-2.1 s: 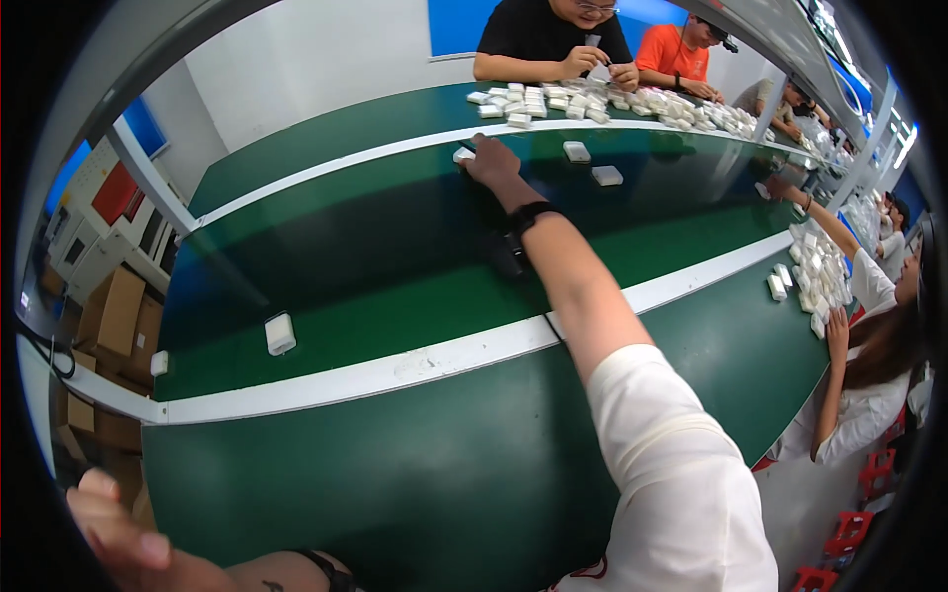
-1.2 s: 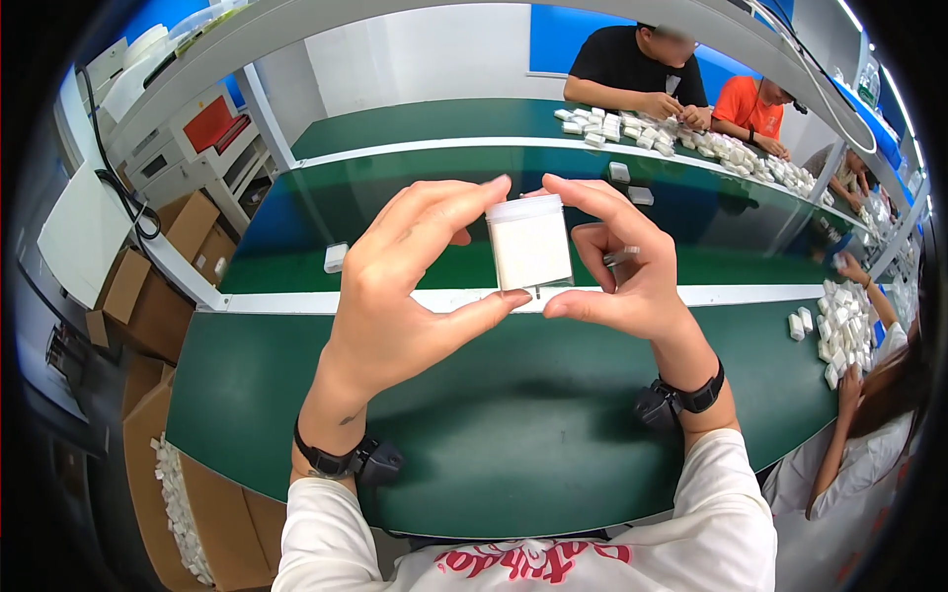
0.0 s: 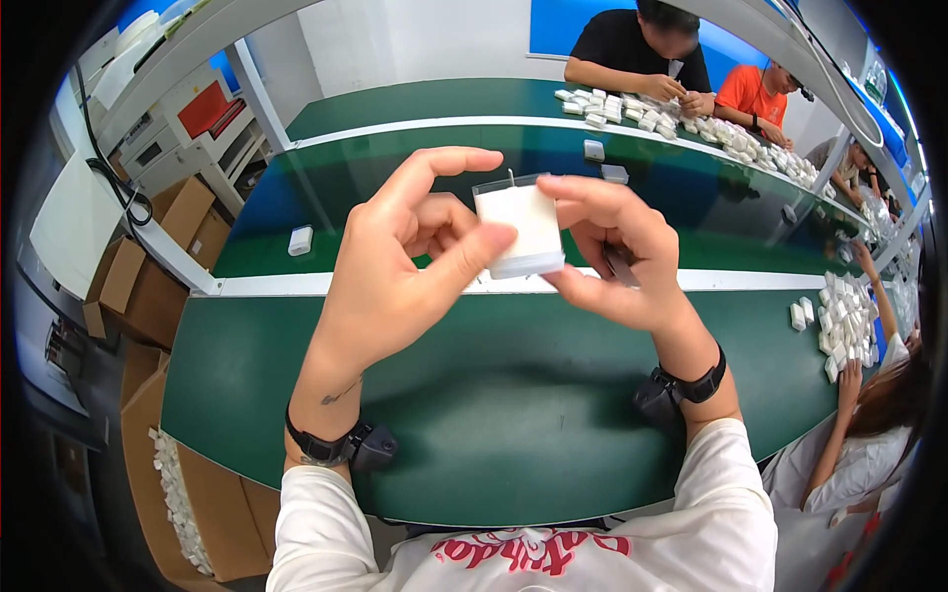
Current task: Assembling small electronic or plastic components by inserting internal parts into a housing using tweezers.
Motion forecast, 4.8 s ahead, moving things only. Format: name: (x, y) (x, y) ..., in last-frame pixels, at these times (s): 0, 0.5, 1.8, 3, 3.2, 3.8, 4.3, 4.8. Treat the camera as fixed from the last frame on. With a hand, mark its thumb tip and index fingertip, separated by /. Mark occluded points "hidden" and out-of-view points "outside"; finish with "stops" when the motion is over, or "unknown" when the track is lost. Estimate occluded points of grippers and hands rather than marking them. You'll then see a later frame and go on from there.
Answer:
metal tweezers: (619, 263) (645, 267) hidden (514, 280) (520, 296) (525, 294) (532, 294) hidden
white plastic charger: (520, 228) (539, 235) (458, 244) stops
white plastic charger: (615, 175) (615, 175) (615, 175) (472, 287) (473, 289) (470, 296) (486, 291) (482, 289)
left hand: (500, 229)/(492, 173) (524, 289)/(514, 190) (465, 284)/(448, 243) (490, 320)/(466, 261) (492, 320)/(471, 262) (496, 323)/(481, 266) (499, 322)/(489, 264) (496, 314)/(478, 250)
right hand: (546, 277)/(538, 179) (544, 292)/(553, 173) (525, 239)/(531, 205) (500, 297)/(486, 250) (492, 322)/(493, 265) (495, 321)/(497, 256) (526, 283)/(492, 251) (502, 309)/(510, 250)

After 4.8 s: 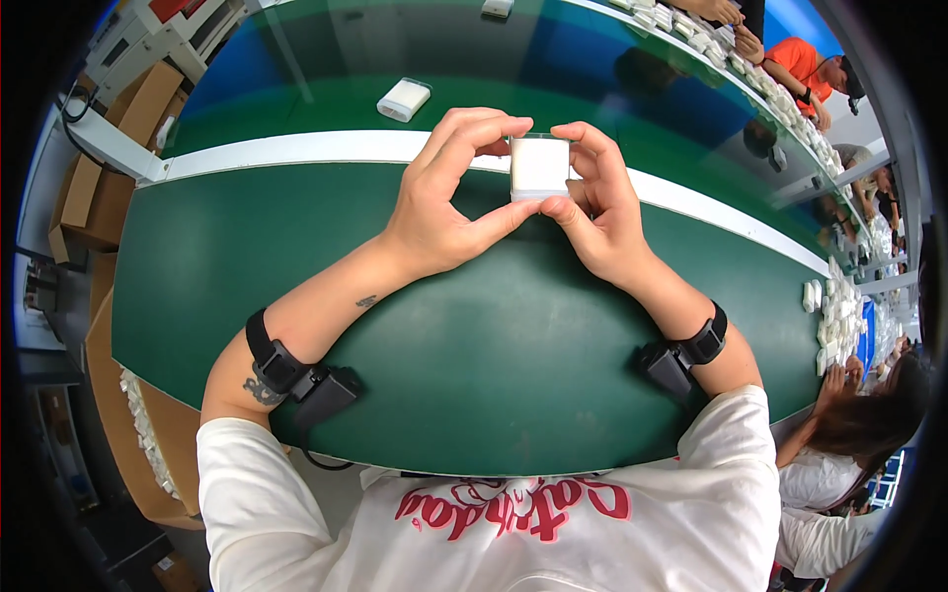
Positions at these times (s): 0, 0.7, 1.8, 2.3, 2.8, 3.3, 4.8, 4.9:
metal tweezers: hidden hidden (606, 232) (606, 222) (614, 238) (589, 204) (620, 219) (600, 210)
white plastic charger: (539, 167) hidden (271, 51) stops
white plastic charger: (498, 7) (498, 7) (562, 217) (570, 232) (569, 235) (530, 111) (339, 49) (339, 49)
white plastic charger: (779, 155) (779, 155) (779, 155) (779, 155) (779, 155) (779, 155) (585, 232) (580, 219)
left hand: (527, 205)/(525, 114) (497, 163)/(490, 127) (537, 239)/(546, 179) (550, 271)/(559, 191) (538, 268)/(551, 192) (516, 182)/(492, 131) (556, 245)/(552, 160) (557, 252)/(539, 167)
right hand: (536, 200)/(559, 126) (486, 22)/(504, 4) (564, 254)/(577, 179) (570, 236)/(574, 175) (556, 277)/(574, 191) (568, 221)/(583, 194) (574, 234)/(565, 163) (554, 242)/(563, 166)

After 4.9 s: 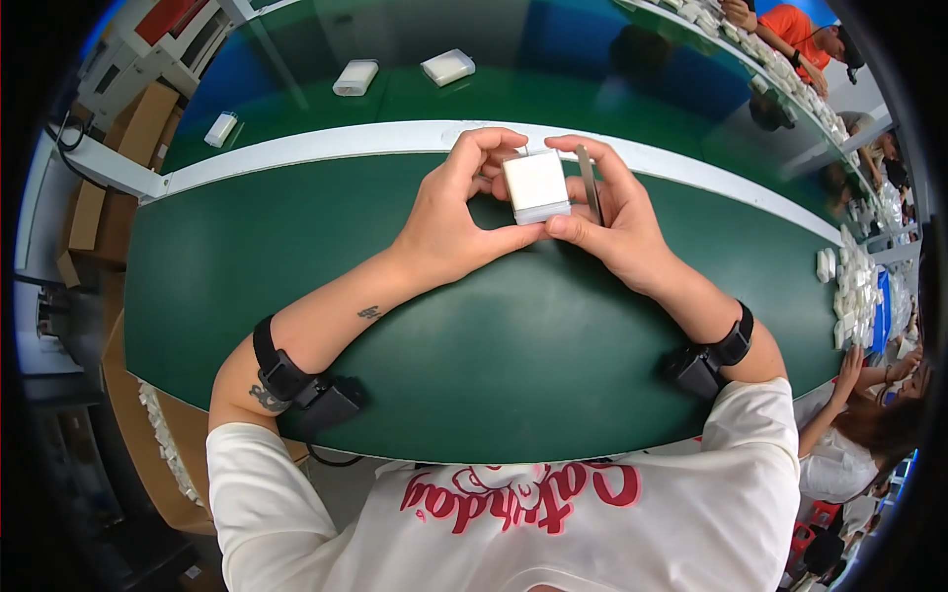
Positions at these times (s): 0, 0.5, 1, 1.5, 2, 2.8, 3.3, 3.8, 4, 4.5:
metal tweezers: (590, 184) (599, 196) (594, 194) (585, 180) (588, 192) (538, 196) (533, 207) (541, 214) stops
white plastic charger: (536, 186) (555, 191) (554, 189) (555, 177) (559, 191) (523, 0) outside stops
left hand: (548, 230)/(522, 145) (547, 234)/(534, 153) (546, 234)/(537, 143) (535, 222)/(534, 143) (537, 231)/(530, 158) (510, 180)/(520, 157) (526, 218)/(534, 194) (527, 215)/(520, 207) (523, 208)/(524, 198) (523, 216)/(526, 198)
right hand: (544, 220)/(548, 142) (550, 233)/(564, 153) (543, 244)/(550, 156) (559, 203)/(557, 126) (546, 241)/(556, 157) (546, 212)/(526, 201) (538, 221)/(519, 217) stops

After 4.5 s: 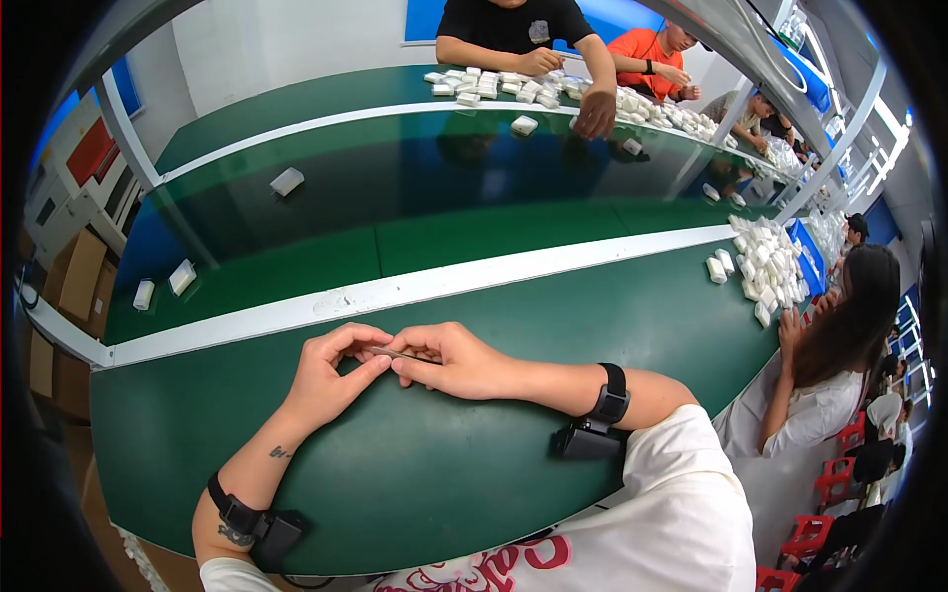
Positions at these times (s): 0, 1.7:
metal tweezers: (400, 354) (407, 317)
left hand: (386, 359)/(386, 343) (373, 342)/(380, 330)
right hand: (395, 363)/(386, 364) (408, 335)/(415, 326)

